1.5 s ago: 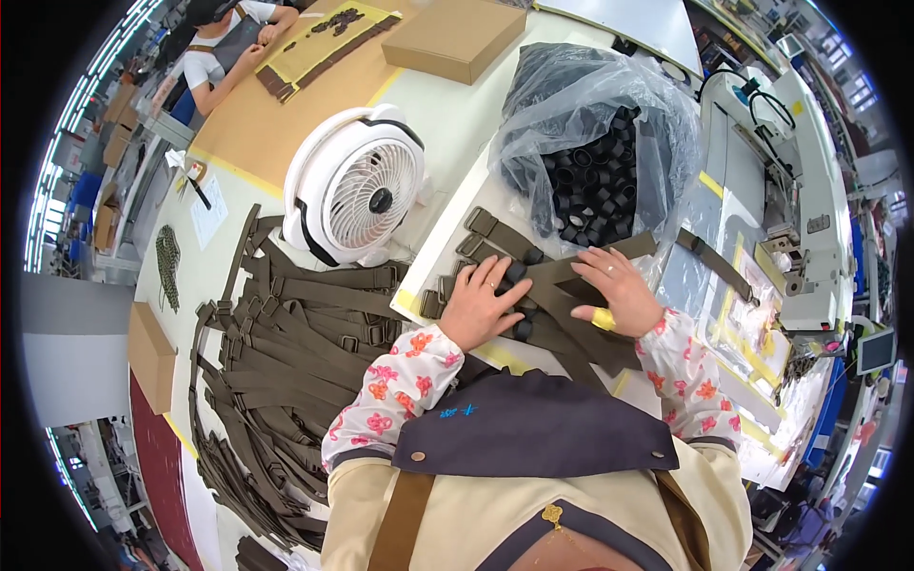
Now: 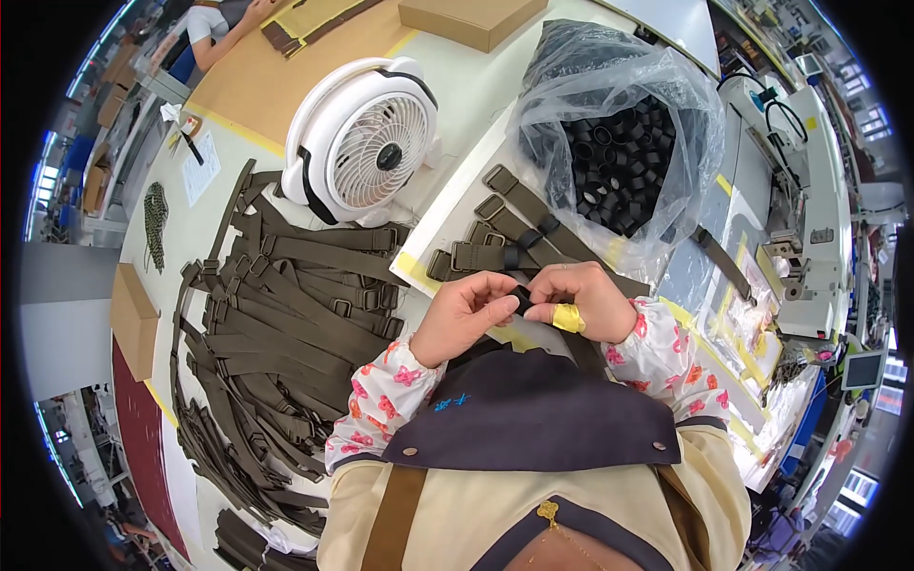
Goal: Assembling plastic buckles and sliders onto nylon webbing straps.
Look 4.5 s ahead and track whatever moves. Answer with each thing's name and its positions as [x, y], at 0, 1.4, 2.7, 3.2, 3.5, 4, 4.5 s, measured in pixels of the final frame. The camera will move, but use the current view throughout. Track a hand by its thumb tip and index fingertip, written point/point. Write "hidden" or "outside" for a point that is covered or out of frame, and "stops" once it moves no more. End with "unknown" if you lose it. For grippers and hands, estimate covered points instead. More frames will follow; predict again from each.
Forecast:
black keeper loop: [521, 300] [500, 317] [402, 287] [550, 260] [553, 259] hidden hidden
olive webbing strap with buckle: hidden [312, 277] [469, 289] [584, 268] [580, 266] hidden hidden
black keeper loop: hidden hidden hidden hidden hidden [520, 265] [500, 315]
left hand: [510, 299]/[515, 284] [316, 266]/[309, 278] [433, 299]/[412, 285] [515, 281]/[537, 255] [503, 295]/[510, 277] [514, 285]/[506, 267] [497, 326]/[490, 313]
right hand: [529, 314]/[542, 302] [503, 327]/[503, 315] [545, 303]/[550, 301] [603, 212]/[613, 203] [567, 181]/[590, 180] [535, 257]/[534, 275] [502, 317]/[507, 306]

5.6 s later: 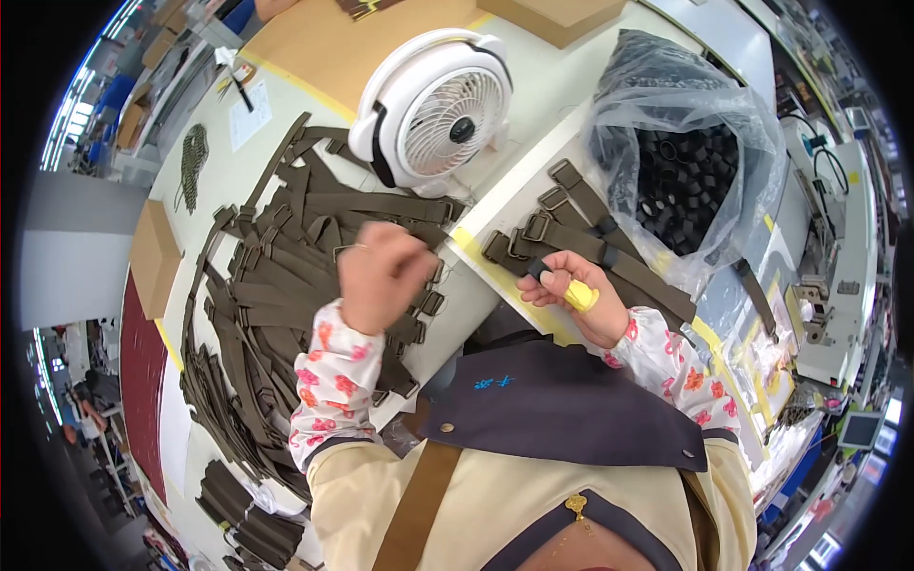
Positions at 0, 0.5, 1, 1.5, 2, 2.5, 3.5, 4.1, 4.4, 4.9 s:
black keeper loop: [538, 270] [538, 273] [518, 295] [629, 263] [636, 257] stops
olive webbing strap with buckle: [407, 271] [522, 278] [527, 295] [648, 277] stops
black keeper loop: hidden hidden hidden hidden hidden [568, 297] [550, 315] [540, 295] [540, 287] [534, 300]
olive webbing strap with buckle: hidden hidden hidden hidden hidden hidden [368, 295] [436, 267] [505, 285] [512, 301]
left hand: [415, 261]/[400, 248] [516, 295]/[521, 284] [528, 310]/[523, 278] [572, 265]/[600, 251] [564, 307]/[576, 295] [551, 302]/[550, 294] [381, 310]/[382, 299] [433, 280]/[420, 270] [488, 310]/[496, 291] [482, 316]/[497, 306]
right hand: [544, 279]/[538, 269] [549, 278]/[545, 279] [541, 291]/[535, 313] [712, 279]/[720, 269] [662, 166]/[666, 172] [563, 313]/[580, 307] [553, 327]/[550, 303] [551, 292]/[538, 279] [550, 285]/[539, 274] [543, 297]/[531, 286]

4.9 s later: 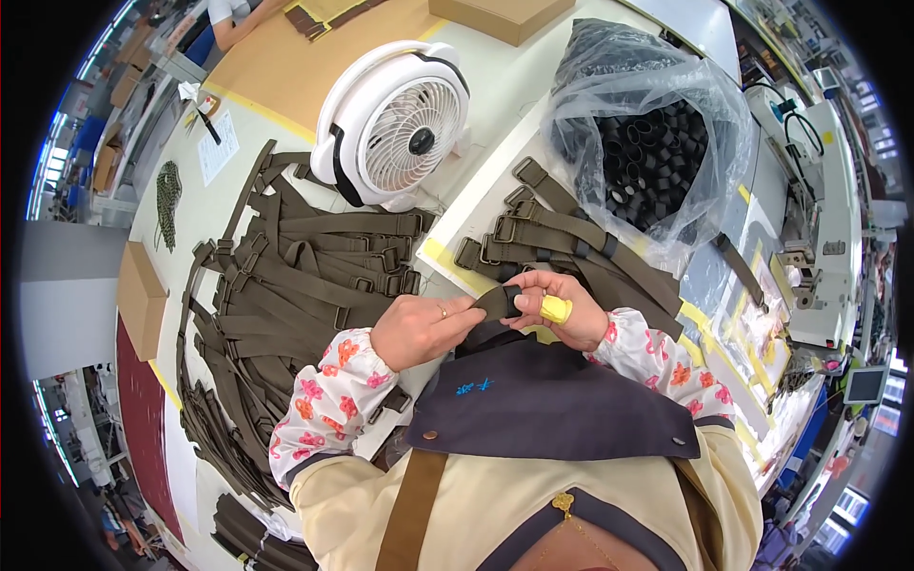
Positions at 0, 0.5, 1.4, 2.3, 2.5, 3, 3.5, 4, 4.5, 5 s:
black keeper loop: [511, 301] [507, 331] [480, 301] hidden hidden hidden hidden hidden hidden hidden
olive webbing strap with buckle: [488, 305] [497, 337] [574, 307] hidden hidden hidden hidden hidden hidden hidden
black keeper loop: hidden hidden hidden hidden [537, 297] [506, 302] [519, 314] [519, 316] [518, 321] [514, 308]
left hand: [460, 324]/[474, 313] [472, 351]/[492, 342] [503, 308]/[500, 292] [532, 300]/[536, 281] [528, 304]/[539, 282] [475, 315]/[482, 295] [373, 319]/[379, 295] [364, 333]/[381, 312] [368, 333]/[378, 318] [346, 272]/[347, 252]
right hand: [520, 297]/[507, 288] [514, 329]/[504, 320] [668, 318]/[670, 315] [647, 204]/[634, 190] [552, 313]/[515, 307] [511, 313]/[517, 311] [523, 324]/[513, 295] [522, 325]/[511, 308] [521, 329]/[511, 314] [519, 310]/[505, 294]

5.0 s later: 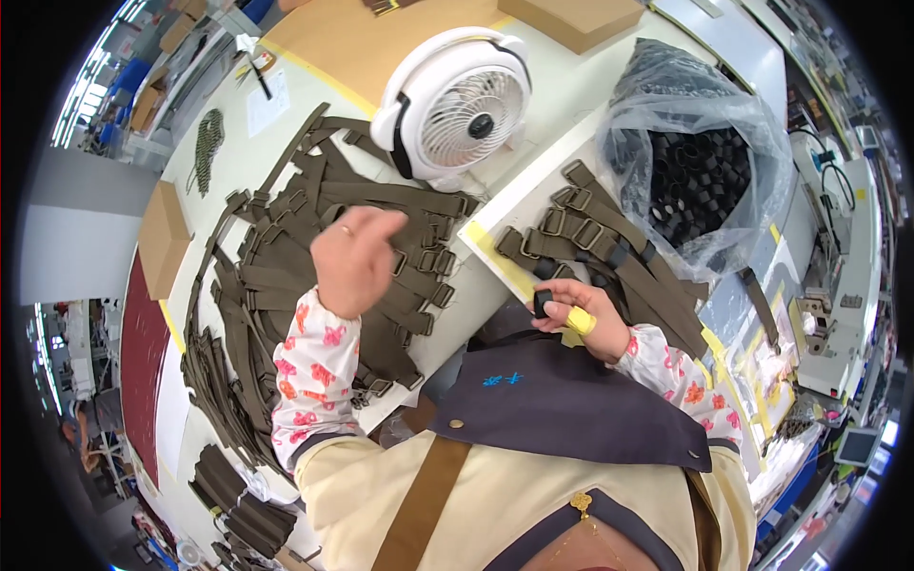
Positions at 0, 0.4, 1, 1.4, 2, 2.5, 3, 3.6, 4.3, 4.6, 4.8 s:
black keeper loop: [543, 303] [534, 294] [505, 314] [599, 264] [614, 262] [614, 262] hidden hidden hidden hidden hidden
olive webbing strap with buckle: [383, 257] [513, 294] [525, 309] [636, 286] [634, 282] [634, 282] hidden hidden hidden hidden hidden
black keeper loop: hidden hidden hidden hidden hidden hidden [556, 290] [553, 308] [549, 313] [546, 278] [554, 280]
olive webbing strap with buckle: hidden hidden hidden hidden hidden hidden hidden hidden [341, 236] [459, 261] [533, 280]
left hand: [388, 238]/[394, 217] [504, 313]/[507, 294] [529, 327]/[527, 296] [587, 274]/[598, 260] [566, 308]/[579, 295] [577, 283]/[582, 276] [545, 278]/[554, 279] [403, 302]/[405, 285] [334, 249]/[337, 234] [453, 275]/[443, 256] [512, 311]/[513, 286]
right hand: [549, 304]/[537, 287] [545, 293]/[529, 280] [529, 318]/[519, 316] [718, 336]/[718, 328] [679, 227]/[670, 216] [621, 234]/[644, 230] [566, 297]/[570, 293] [555, 318]/[559, 316] [549, 325]/[550, 315] [549, 288]/[540, 284] [563, 280]/[550, 283]

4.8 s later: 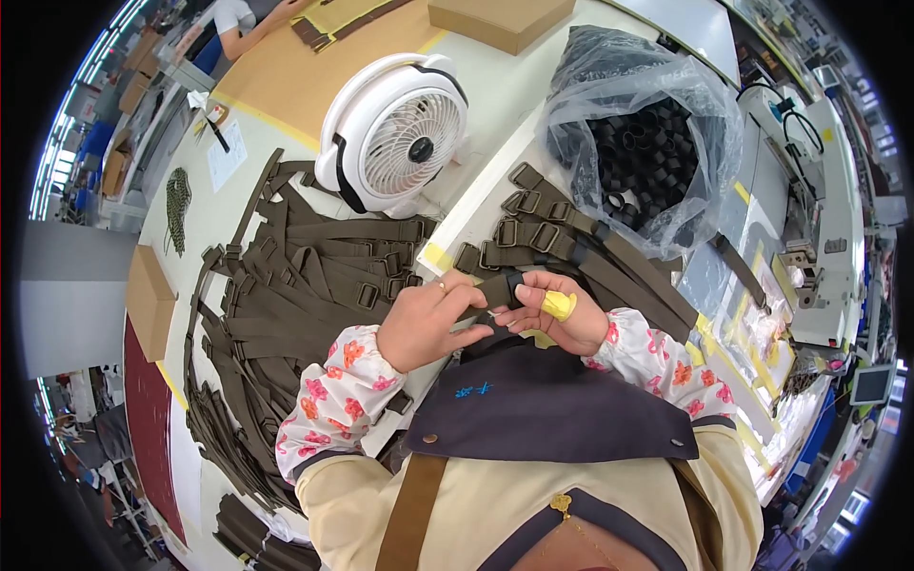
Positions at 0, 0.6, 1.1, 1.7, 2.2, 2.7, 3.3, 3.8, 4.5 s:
black keeper loop: [514, 288] [505, 320] [595, 257] [595, 259] hidden hidden hidden hidden hidden
olive webbing strap with buckle: [491, 293] [526, 312] [631, 267] [620, 267] hidden hidden hidden hidden hidden
black keeper loop: hidden hidden hidden hidden [537, 276] [529, 323] [536, 311] [518, 304] [525, 313]
olive webbing strap with buckle: hidden hidden hidden hidden hidden hidden [343, 352] [455, 315] [500, 317]
left hand: [478, 325]/[474, 301] [516, 341]/[502, 311] [571, 277]/[595, 257] [543, 308]/[548, 287] [543, 293]/[536, 284] [523, 330]/[518, 313] [343, 353]/[345, 339] [443, 309]/[439, 297] [490, 335]/[482, 322]
right hand: [523, 287]/[513, 291] [527, 318]/[527, 338] [714, 277]/[719, 263] [653, 158]/[660, 152] [561, 271]/[562, 282] [533, 327]/[534, 317] [537, 323]/[550, 318] [523, 312]/[517, 276] [533, 305]/[514, 295]

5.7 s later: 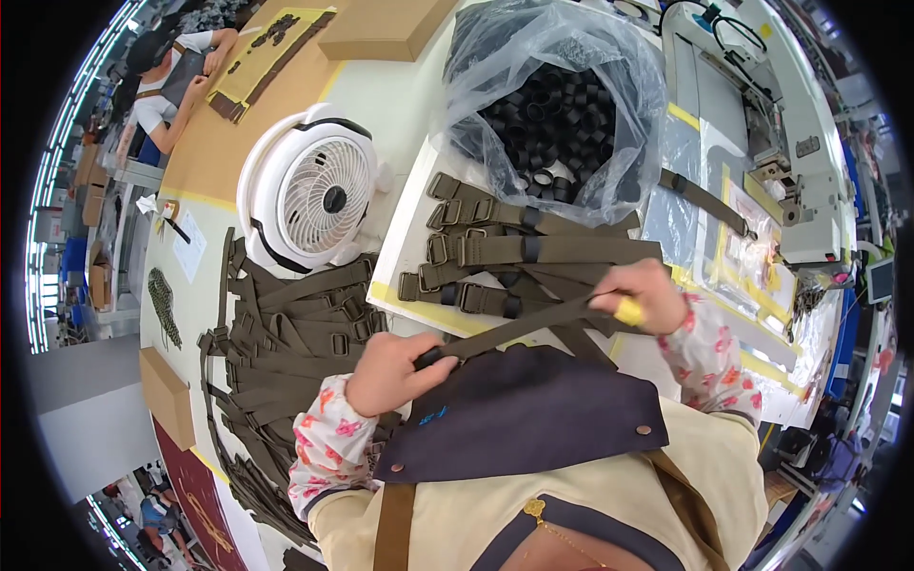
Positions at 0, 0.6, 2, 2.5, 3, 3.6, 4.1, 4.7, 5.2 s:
black keeper loop: [428, 358] [515, 291] [515, 291] [515, 291] [515, 291] [515, 291] hidden hidden hidden
olive webbing strap with buckle: [507, 333] [559, 282] [559, 282] [559, 282] [559, 282] [559, 282] [559, 282] hidden hidden
black keeper loop: hidden hidden [486, 356] [485, 343] [474, 338] [450, 329] [418, 355] [519, 261] [519, 261]
olive webbing strap with buckle: hidden hidden hidden [325, 384] [244, 396] [427, 343] [441, 344] [561, 241] [538, 271]
left hand: [458, 361]/[447, 355] [498, 320]/[506, 289] [471, 372]/[464, 361] [332, 388]/[321, 375] [241, 385]/[244, 404] [436, 353]/[425, 346] [441, 357]/[424, 340] [527, 304]/[538, 274] [492, 317]/[493, 300]
right hand: [594, 303]/[602, 298] [541, 179]/[549, 175] [492, 365]/[493, 353] [491, 359]/[478, 343] [478, 347]/[475, 336] [455, 326]/[454, 325] [471, 329]/[484, 344] [631, 213]/[624, 191] [555, 164]/[546, 158]

